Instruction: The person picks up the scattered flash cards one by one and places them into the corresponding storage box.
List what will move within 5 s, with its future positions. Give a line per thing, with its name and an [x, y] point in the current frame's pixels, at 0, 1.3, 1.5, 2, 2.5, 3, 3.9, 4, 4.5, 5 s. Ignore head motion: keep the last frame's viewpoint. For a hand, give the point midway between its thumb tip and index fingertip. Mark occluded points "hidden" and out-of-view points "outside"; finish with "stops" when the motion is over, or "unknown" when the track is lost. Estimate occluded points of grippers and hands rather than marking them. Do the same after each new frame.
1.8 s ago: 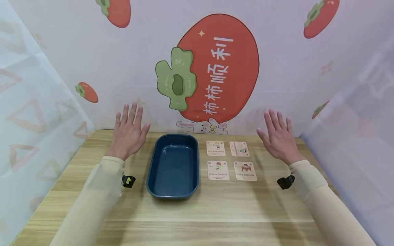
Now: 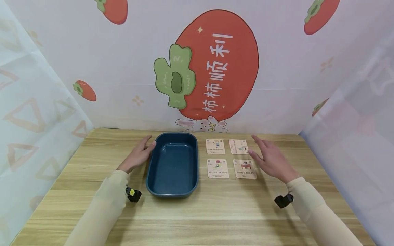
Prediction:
right hand: [252, 144] [250, 151] [249, 155] [249, 162] [247, 167] [248, 169] [251, 167] [252, 165] [256, 163] [258, 163]

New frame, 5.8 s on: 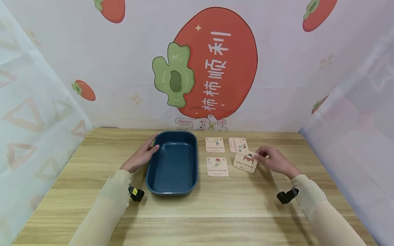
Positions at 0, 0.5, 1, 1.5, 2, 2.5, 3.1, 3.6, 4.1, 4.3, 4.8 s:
"take a break" flash card with desk picture: [246, 161] [242, 154] [236, 148] [228, 143] [219, 140] [208, 142] [195, 147] [187, 153] [185, 160] [185, 162] [187, 165]
right hand: [256, 158] [253, 151] [247, 146] [239, 142] [231, 139] [220, 140] [206, 145] [197, 150] [194, 156] [193, 159] [192, 162]

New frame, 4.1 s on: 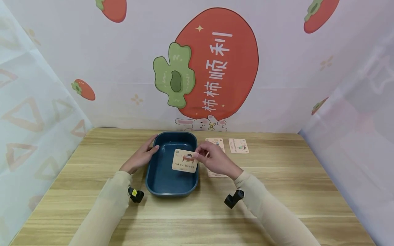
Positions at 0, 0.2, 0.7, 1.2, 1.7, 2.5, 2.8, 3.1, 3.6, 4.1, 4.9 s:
"take a break" flash card with desk picture: [185, 161] [185, 163] [187, 166] [176, 179] stops
right hand: [194, 157] [193, 160] [193, 162] [193, 163] [201, 160] [216, 161] [218, 163] [220, 165] [220, 169] stops

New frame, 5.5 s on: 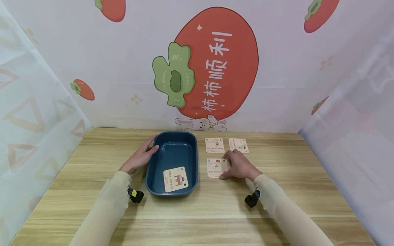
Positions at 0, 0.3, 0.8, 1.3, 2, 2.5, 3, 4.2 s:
flash card with red-haired child picture: [217, 168] [218, 167] [219, 166] [220, 164] [221, 161] [220, 157] [217, 152] [206, 150]
right hand: [222, 169] [223, 168] [226, 164] [227, 160] [229, 157] [230, 153] [228, 149] [217, 148]

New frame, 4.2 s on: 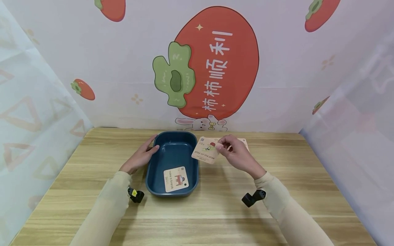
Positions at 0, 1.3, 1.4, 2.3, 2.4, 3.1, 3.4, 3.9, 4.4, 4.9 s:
flash card with red-haired child picture: [206, 150] [187, 157] [187, 158] [187, 165] [187, 166] [182, 178] stops
right hand: [218, 148] [197, 153] [196, 154] [193, 164] [192, 164] [194, 164] [197, 162] [206, 158] [219, 155] [228, 153]

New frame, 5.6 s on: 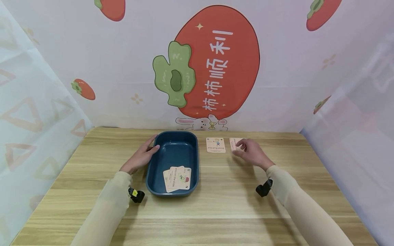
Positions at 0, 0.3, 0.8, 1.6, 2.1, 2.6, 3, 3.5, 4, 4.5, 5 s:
flash card with pale blue figure: [236, 144] [236, 144] [236, 144] [236, 144] [238, 144] [238, 144] [240, 146] stops
right hand: [236, 150] [239, 149] [241, 147] [241, 147] [241, 147] [241, 146] [244, 147] [249, 145] stops

